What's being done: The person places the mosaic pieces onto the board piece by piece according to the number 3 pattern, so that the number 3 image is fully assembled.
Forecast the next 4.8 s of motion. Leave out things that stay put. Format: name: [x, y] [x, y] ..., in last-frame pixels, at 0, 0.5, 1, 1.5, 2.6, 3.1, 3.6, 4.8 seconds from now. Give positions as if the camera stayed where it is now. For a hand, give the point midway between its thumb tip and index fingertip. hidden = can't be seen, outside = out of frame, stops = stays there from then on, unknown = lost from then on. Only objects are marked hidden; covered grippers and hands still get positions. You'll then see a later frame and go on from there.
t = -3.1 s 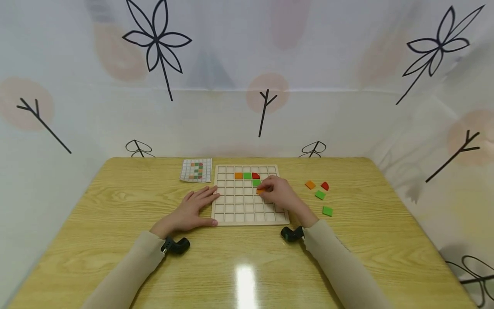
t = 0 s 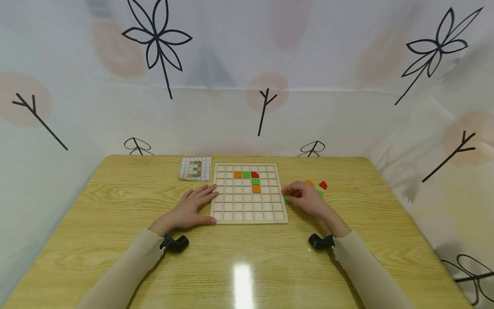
green square tile: [287, 201] [289, 200] [291, 201] [293, 198] [267, 192] [257, 191] [249, 191] [247, 190]
right hand: [291, 197] [294, 201] [297, 201] [299, 199] [273, 193] [261, 192] [254, 192] [252, 192]

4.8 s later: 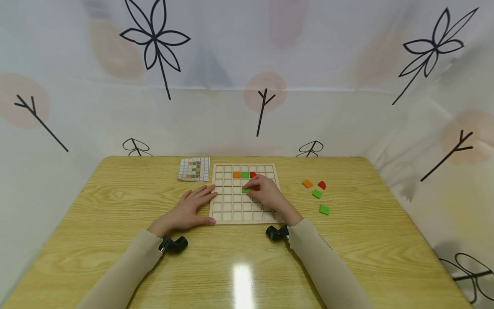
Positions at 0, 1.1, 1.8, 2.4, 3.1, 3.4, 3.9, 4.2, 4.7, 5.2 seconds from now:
green square tile: [324, 209] [324, 209] [324, 209] [324, 209] [324, 209] [324, 209] [325, 209] [325, 209] [322, 207] [308, 205]
right hand: [251, 192] [252, 190] [271, 177] [308, 182] [326, 205] [327, 207] [331, 210] [331, 209] [327, 207] [313, 207]

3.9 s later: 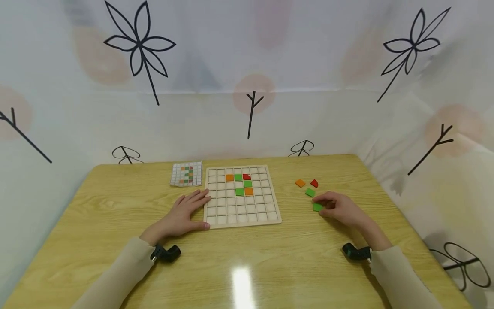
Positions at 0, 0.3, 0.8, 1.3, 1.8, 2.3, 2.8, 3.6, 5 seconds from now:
green square tile: [318, 207] [318, 207] [314, 204] [300, 203] [283, 201] [269, 203] [256, 200] [252, 200] [250, 200]
right hand: [324, 207] [324, 206] [320, 205] [306, 205] [289, 204] [273, 204] [261, 202] [259, 199] [257, 198]

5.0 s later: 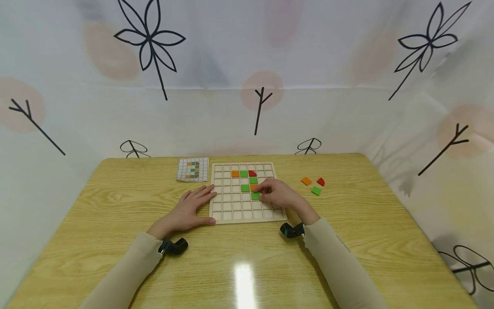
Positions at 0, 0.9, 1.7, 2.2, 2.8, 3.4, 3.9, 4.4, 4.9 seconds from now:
right hand: [264, 196] [270, 191] [315, 179] [331, 181] [329, 182] stops

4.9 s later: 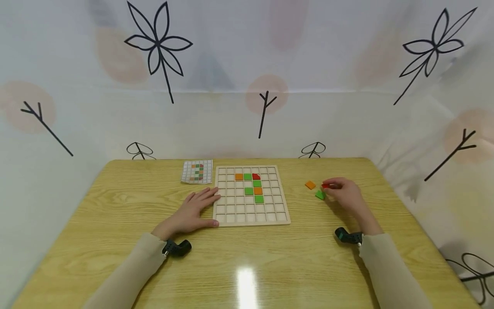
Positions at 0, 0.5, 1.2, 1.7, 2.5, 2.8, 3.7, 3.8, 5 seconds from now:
red quarter-circle tile: [326, 185] [304, 190] [275, 200] [266, 206] [264, 208] [262, 208] stops
right hand: [332, 187] [311, 192] [280, 203] [272, 209] [269, 210] stops

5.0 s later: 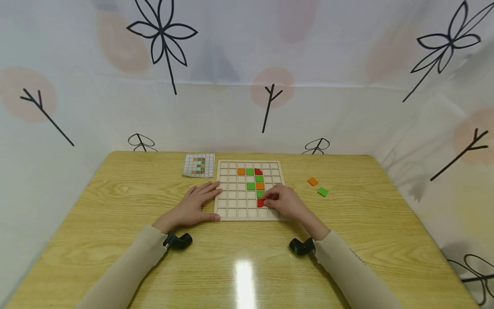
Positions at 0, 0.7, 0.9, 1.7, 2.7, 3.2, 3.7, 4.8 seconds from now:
right hand: [270, 203] [269, 203] [269, 203] [269, 201] [313, 186] [337, 187] [337, 189] [330, 194]

